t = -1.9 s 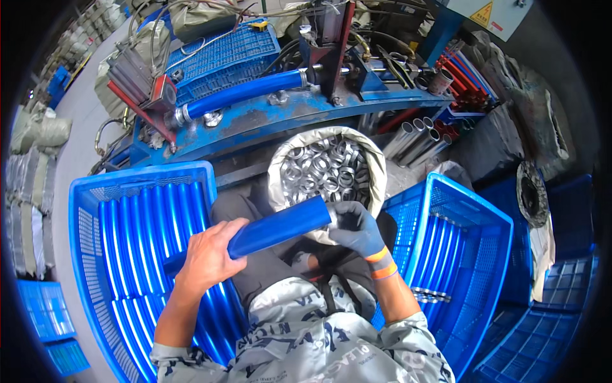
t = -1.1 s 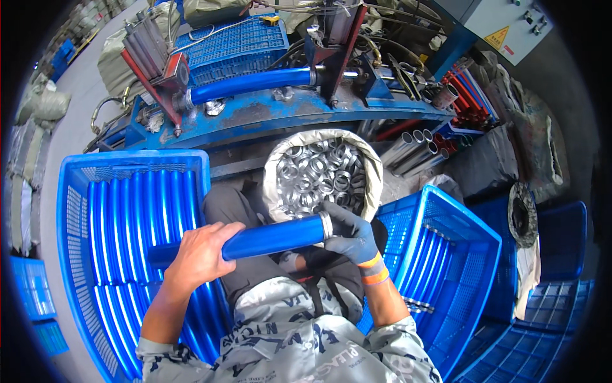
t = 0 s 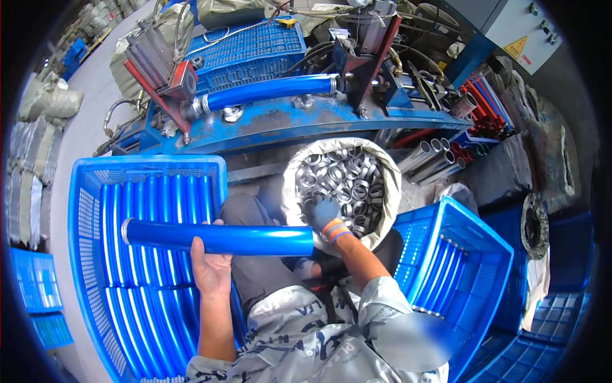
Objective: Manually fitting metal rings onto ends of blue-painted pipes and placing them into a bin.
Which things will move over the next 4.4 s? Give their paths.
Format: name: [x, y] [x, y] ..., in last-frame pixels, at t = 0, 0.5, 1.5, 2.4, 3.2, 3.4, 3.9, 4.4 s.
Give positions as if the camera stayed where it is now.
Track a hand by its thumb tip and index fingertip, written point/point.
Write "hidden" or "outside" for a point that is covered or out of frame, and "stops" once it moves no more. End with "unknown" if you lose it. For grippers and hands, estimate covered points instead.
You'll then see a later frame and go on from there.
blue pipe: [220, 239] [240, 230] [236, 230] [187, 222] [249, 92] [250, 94] [240, 95] [245, 84]
blue pipe: [268, 90] [268, 90] [268, 90] [244, 93] [503, 210] [488, 247] [434, 341] [418, 349]
metal ring: [126, 231] [149, 243] [138, 244] [125, 252] [181, 106] [185, 105] hidden hidden
metal ring: hidden [331, 217] [335, 220] [252, 183] [318, 79] [317, 82] hidden hidden
left hand: [195, 241]/[206, 223] [212, 234]/[226, 221] [206, 234]/[219, 217] [162, 238]/[180, 219] [246, 85]/[249, 92] [247, 86]/[250, 96] [251, 104]/[256, 113] [208, 110]/[206, 110]
right hand: [308, 215]/[316, 203] [333, 229]/[331, 197] [332, 240]/[339, 191] [259, 93]/[262, 69] [463, 247]/[475, 226] [467, 281]/[480, 274] [424, 357]/[436, 355] [405, 367]/[416, 369]

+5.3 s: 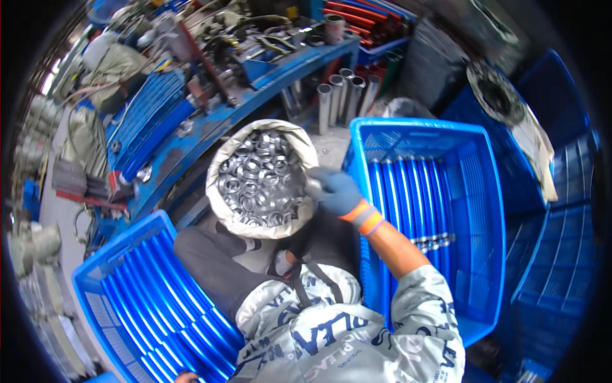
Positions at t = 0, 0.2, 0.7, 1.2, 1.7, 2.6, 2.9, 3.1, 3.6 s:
blue pipe: hidden [170, 377] [163, 264] [176, 270] [159, 266] [164, 254] [172, 244] [168, 245] [154, 249]
metal ring: hidden hidden [243, 206] [229, 226] [179, 224] [115, 274] [118, 279] [115, 281] [117, 288]
metal ring: hidden hidden hidden hidden hidden [246, 208] [237, 205] [229, 205] [202, 207]
left hand: [194, 374]/[196, 376] outside [168, 283]/[155, 260] [182, 280]/[177, 257] [170, 285]/[157, 262] [145, 263]/[154, 251] [156, 253]/[163, 243] [154, 255]/[159, 244] [139, 262]/[151, 247]
right hand: [311, 189]/[309, 174] [268, 212]/[269, 206] [257, 203]/[246, 206] [232, 244]/[225, 204] [217, 202]/[218, 186] [239, 202]/[238, 203] [231, 196]/[228, 184] [228, 211]/[226, 187] [192, 190]/[189, 177]

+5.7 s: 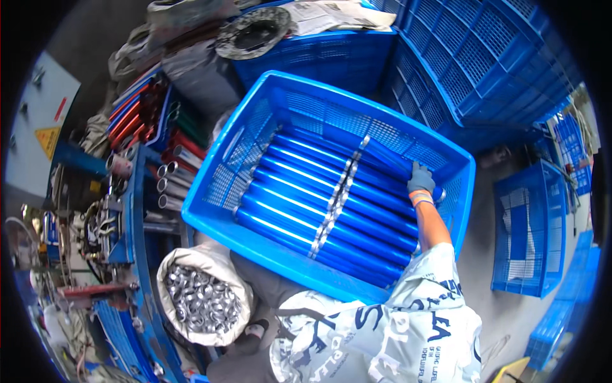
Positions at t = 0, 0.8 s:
blue pipe: [400, 167] [314, 154]
right hand: [413, 180]/[416, 164] [320, 162]/[322, 152]

